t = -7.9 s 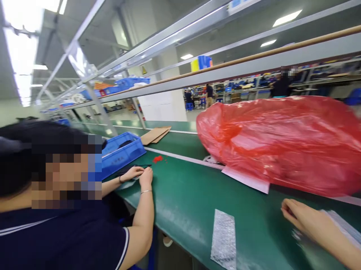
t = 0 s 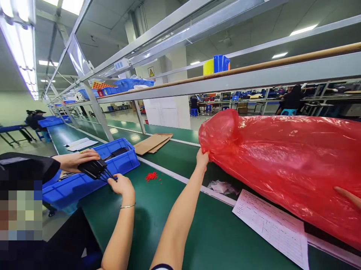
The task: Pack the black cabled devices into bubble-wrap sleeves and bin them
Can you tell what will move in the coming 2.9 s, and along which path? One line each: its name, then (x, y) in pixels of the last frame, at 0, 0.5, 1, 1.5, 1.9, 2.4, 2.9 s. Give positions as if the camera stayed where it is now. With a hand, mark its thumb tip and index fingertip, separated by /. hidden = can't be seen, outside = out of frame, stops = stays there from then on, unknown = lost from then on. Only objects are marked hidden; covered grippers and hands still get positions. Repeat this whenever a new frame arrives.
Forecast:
large red plastic bag: (288, 164) (222, 158) (276, 215) stops
left hand: (147, 158)/(151, 156) (142, 160)/(144, 157) (197, 256)/(195, 257) outside outside outside (225, 263)/(224, 253)

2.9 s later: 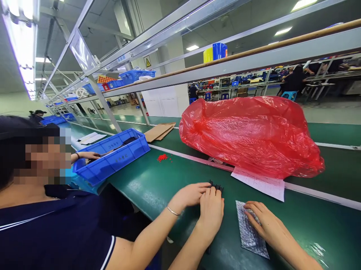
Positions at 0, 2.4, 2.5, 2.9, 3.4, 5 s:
bubble-wrap sleeve: (251, 229) (251, 229) (251, 229) (251, 229) (251, 229) (256, 206)
black cabled device: hidden (225, 210) (225, 211) (236, 218) (246, 222) hidden
left hand: (224, 196)/(224, 192) (220, 196)/(222, 196) (222, 200)/(222, 197) (227, 201)/(232, 198) (235, 200)/(243, 201) (259, 219)/(268, 230)

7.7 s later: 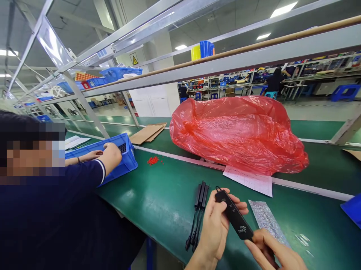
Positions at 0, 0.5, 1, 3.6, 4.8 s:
black cabled device: (234, 215) (231, 219) (234, 221) hidden (254, 239)
bubble-wrap sleeve: hidden hidden hidden (232, 195) (242, 212)
left hand: (227, 198)/(229, 193) (228, 199)/(228, 201) (229, 204)/(231, 199) (220, 183)/(214, 186) (246, 233)/(249, 236)

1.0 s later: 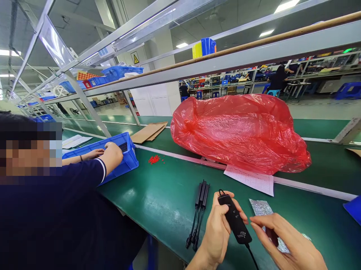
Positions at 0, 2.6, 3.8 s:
black cabled device: (234, 219) hidden (254, 238)
bubble-wrap sleeve: hidden (232, 193) (243, 211)
left hand: (229, 202)/(231, 198) (220, 182)/(214, 184) (247, 231)/(249, 234)

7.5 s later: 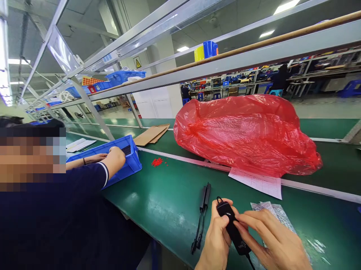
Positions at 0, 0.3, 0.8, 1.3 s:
black cabled device: (233, 227) (246, 227) (254, 224) (248, 174)
left hand: (227, 214)/(230, 205) (232, 203)/(242, 205) (239, 196)/(249, 203) (223, 136)/(225, 137)
right hand: (242, 223)/(236, 218) (271, 226)/(270, 237) (288, 228)/(291, 240) (263, 182)/(272, 200)

